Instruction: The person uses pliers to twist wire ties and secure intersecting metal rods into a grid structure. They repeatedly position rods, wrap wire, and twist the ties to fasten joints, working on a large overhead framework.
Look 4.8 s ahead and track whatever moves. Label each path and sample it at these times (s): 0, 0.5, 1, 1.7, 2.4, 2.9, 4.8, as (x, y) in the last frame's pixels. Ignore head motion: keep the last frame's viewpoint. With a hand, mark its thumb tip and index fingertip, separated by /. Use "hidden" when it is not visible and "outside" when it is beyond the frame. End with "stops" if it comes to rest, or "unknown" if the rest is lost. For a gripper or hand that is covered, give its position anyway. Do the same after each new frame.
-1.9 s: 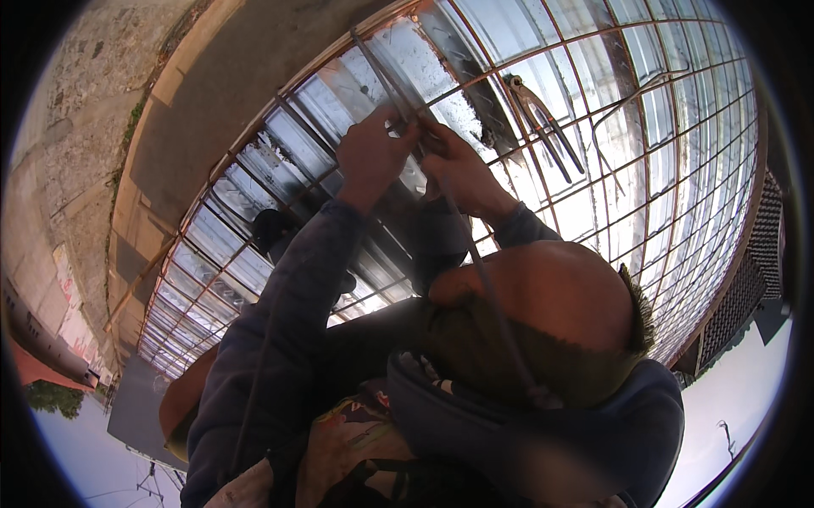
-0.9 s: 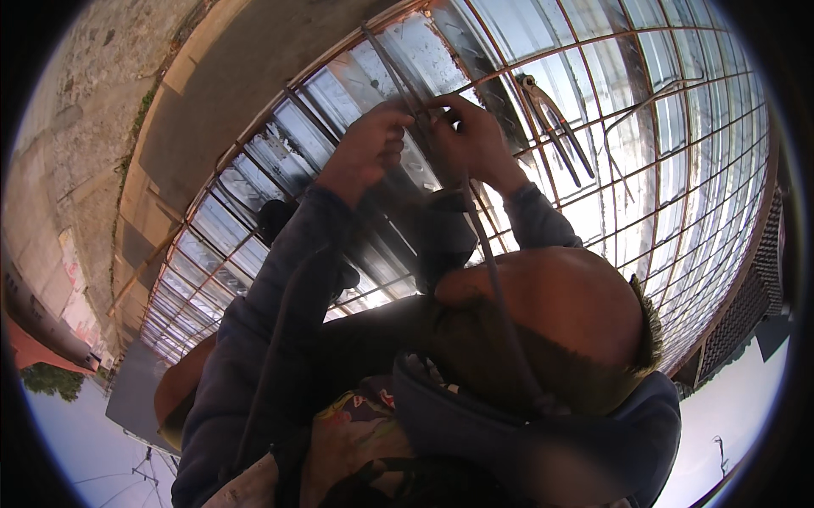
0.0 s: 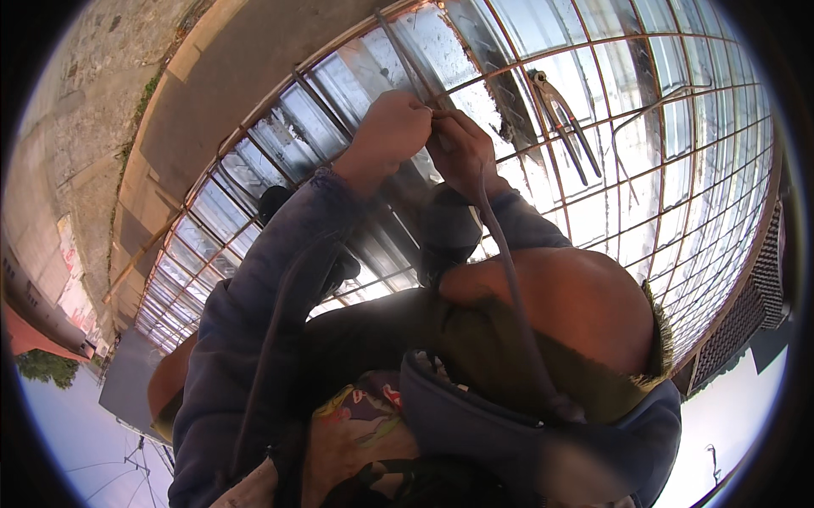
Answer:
long-handled metal pliers: (556, 113) (556, 113) (556, 113) (556, 113) (556, 107) (482, 103) (473, 58)
thin wire tie: (432, 109) (437, 132) (436, 101) (433, 102) (429, 103) (429, 103) (409, 103)
left hand: (426, 114)/(422, 127) (438, 158)/(450, 156) (434, 116)/(424, 122) (411, 56)/(394, 78) (474, 126)/(481, 133) (470, 120)/(489, 126) (494, 59)/(458, 31)
right hand: (430, 131)/(428, 119) (434, 118)/(442, 117) (446, 93)/(450, 93) (428, 113)/(425, 101) (564, 135)/(572, 125) (511, 122)/(512, 116) (479, 19)/(478, 14)

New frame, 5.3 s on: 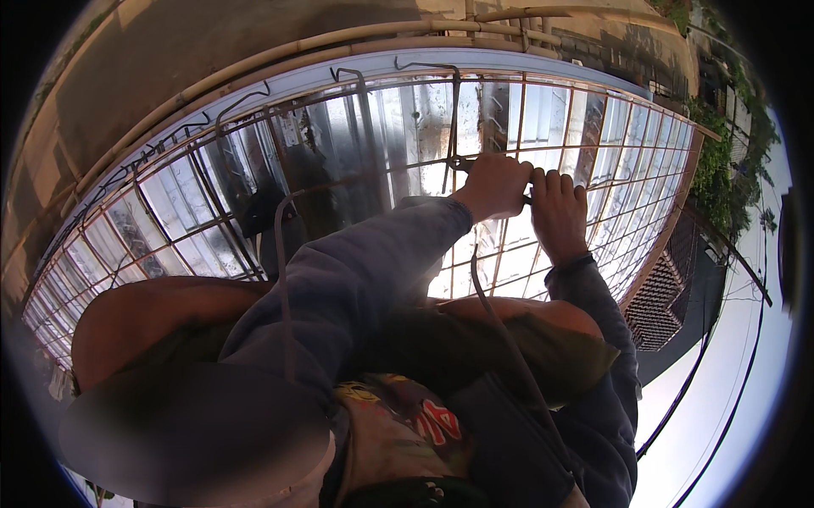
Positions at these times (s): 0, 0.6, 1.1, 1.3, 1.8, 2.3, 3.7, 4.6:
long-handled metal pliers: (496, 179) (501, 185) (500, 171) (505, 173) (492, 211) (458, 189) (145, 241) (154, 258)
bent metal rod with hooked end: (583, 207) (583, 207) (583, 207) (583, 207) (583, 207) (583, 207) (649, 160) (536, 72)
left hand: (517, 190)/(519, 176) (521, 194)/(523, 182) (522, 179)/(520, 174) (520, 183)/(519, 181) (535, 202)/(554, 169) (486, 61)/(459, 51) (191, 164)/(181, 173) (171, 238)/(157, 212)
right hand: (540, 190)/(541, 173) (526, 220)/(540, 223) (543, 187)/(546, 182) (540, 186)/(546, 188) (493, 234)/(497, 233) (467, 211)/(468, 215) (650, 198)/(640, 194) (542, 86)/(541, 78)

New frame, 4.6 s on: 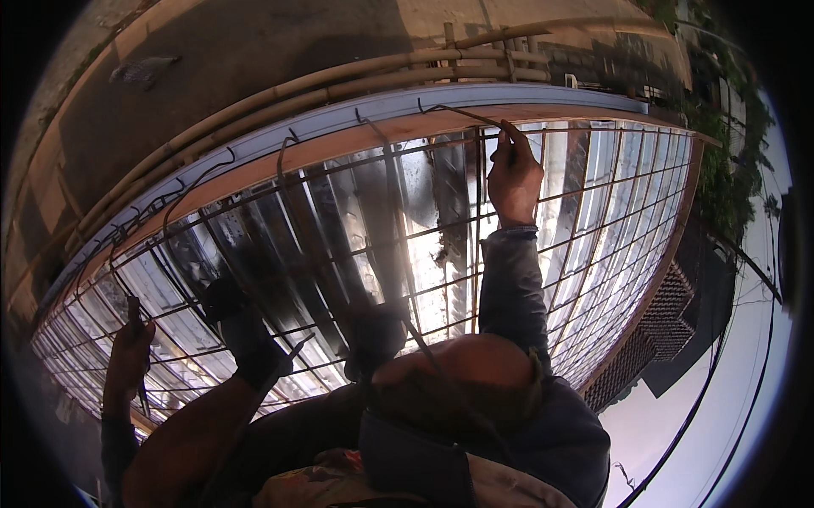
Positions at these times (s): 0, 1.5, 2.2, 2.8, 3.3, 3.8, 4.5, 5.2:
long-handled metal pliers: (137, 340) (318, 253) (301, 253) stops
bent metal rod with hooked end: (493, 122) (514, 135) (358, 479) outside (405, 462) (499, 144) (488, 125) (492, 128)
left hand: (148, 326)/(136, 298) (315, 264)/(320, 216) (224, 418)/(131, 358) (210, 434)/(152, 431) (251, 384)/(179, 328) (233, 257)/(226, 214) (188, 252)/(181, 219) (213, 271)/(209, 246)
right hand: (502, 139)/(502, 127) (515, 156)/(515, 137) (439, 420)/(461, 370) (411, 454)/(456, 418) (486, 420)/(506, 364) (503, 192)/(499, 187) (496, 180)/(493, 178) (495, 177)/(493, 175)

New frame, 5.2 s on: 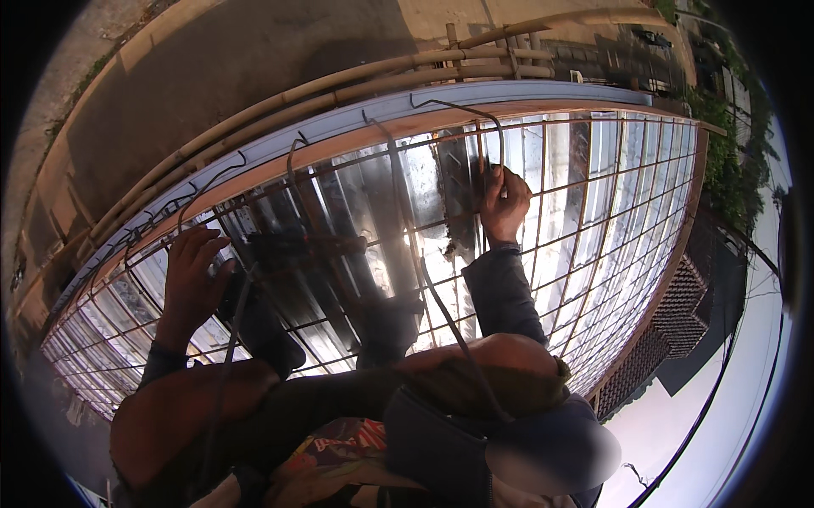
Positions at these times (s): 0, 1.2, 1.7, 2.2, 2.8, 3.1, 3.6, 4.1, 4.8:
bent metal rod with hooked end: (493, 122) (500, 157) (499, 181) (499, 181) (501, 143) (504, 159) (501, 181) (501, 181) (506, 189)
thin wire tie: hidden hidden hidden hidden (495, 171) (546, 208) hidden hidden (488, 211)
left hand: (227, 266)/(224, 241) (251, 276)/(252, 264) (286, 338)/(275, 310) (419, 306)/(396, 257) (494, 174)/(495, 164) (491, 184)/(502, 187) (492, 187)/(491, 183) (488, 187)/(481, 173) (494, 187)/(487, 177)
right hand: (499, 169)/(497, 168) (474, 177)/(493, 158) (392, 317)/(371, 275) (528, 181)/(518, 178) (498, 182)/(496, 179) (550, 221)/(539, 212) (494, 252)/(491, 251) (477, 232)/(484, 228) (486, 217)/(493, 214)

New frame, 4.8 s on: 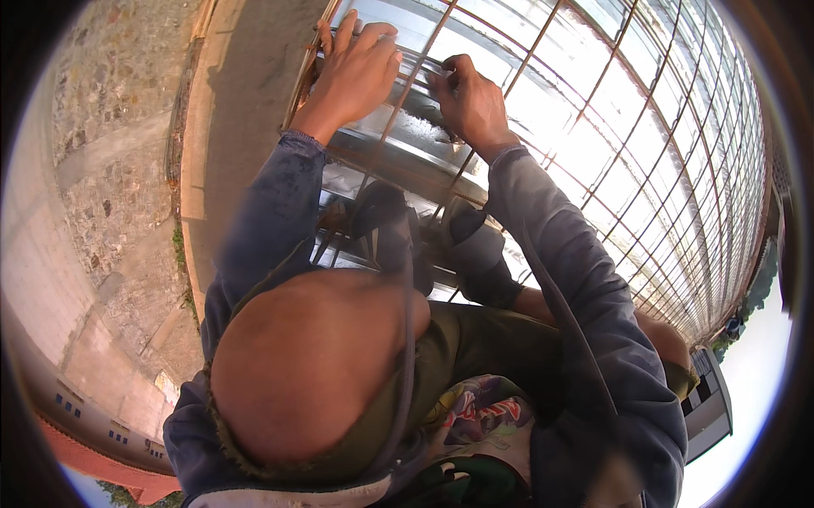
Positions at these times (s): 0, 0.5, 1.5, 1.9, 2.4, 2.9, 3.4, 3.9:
bent metal rod with hooked end: (392, 48) (390, 52) (369, 46) (369, 45) (376, 48) (376, 41) stops
thin wire tie: (432, 72) (418, 58) (421, 56) (416, 54) (434, 61) (431, 55) stops
left hand: (397, 54)/(391, 53) (411, 62)/(403, 57) (400, 58)/(411, 52) (404, 56)/(408, 51) (420, 58)/(415, 55) (422, 59)/(411, 57) (417, 53)/(421, 41) (406, 53)/(415, 45)
right hand: (434, 79)/(443, 69) (422, 63)/(418, 56) (429, 55)/(432, 58) (422, 63)/(421, 55) (450, 57)/(453, 63) (441, 52)/(470, 49) (439, 50)/(430, 48) (432, 50)/(434, 58)

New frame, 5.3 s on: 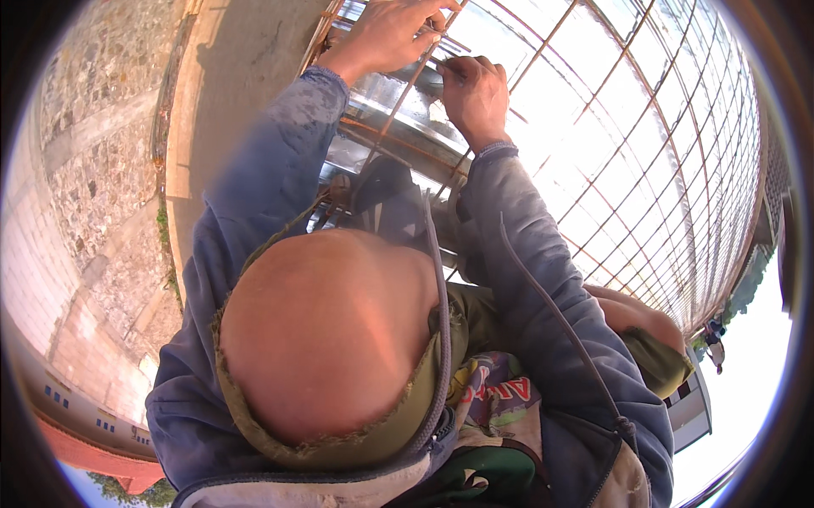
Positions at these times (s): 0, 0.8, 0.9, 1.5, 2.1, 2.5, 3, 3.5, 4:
bent metal rod with hooked end: (413, 22) (406, 21) (408, 21) (410, 16) (393, 14) (375, 8) (375, 6) (383, 6) (383, 6)
thin wire tie: (440, 60) (445, 41) (447, 41) (446, 13) (431, 25) (437, 39) hidden hidden hidden
left hand: (435, 31)/(444, 7) (432, 34)/(443, 7) (432, 34)/(443, 8) (449, 30)/(438, 5) (431, 36)/(447, 3) (442, 42)/(440, 16) (434, 43)/(441, 18) (377, 25)/(373, 2) (411, 88)/(424, 78)
right hand: (445, 70)/(449, 66) (445, 48)/(457, 56) (451, 47)/(462, 56) (452, 10)/(459, 9) (438, 41)/(435, 38) (452, 62)/(453, 51) (348, 197)/(346, 175) (327, 206)/(332, 190) (376, 74)/(396, 35)

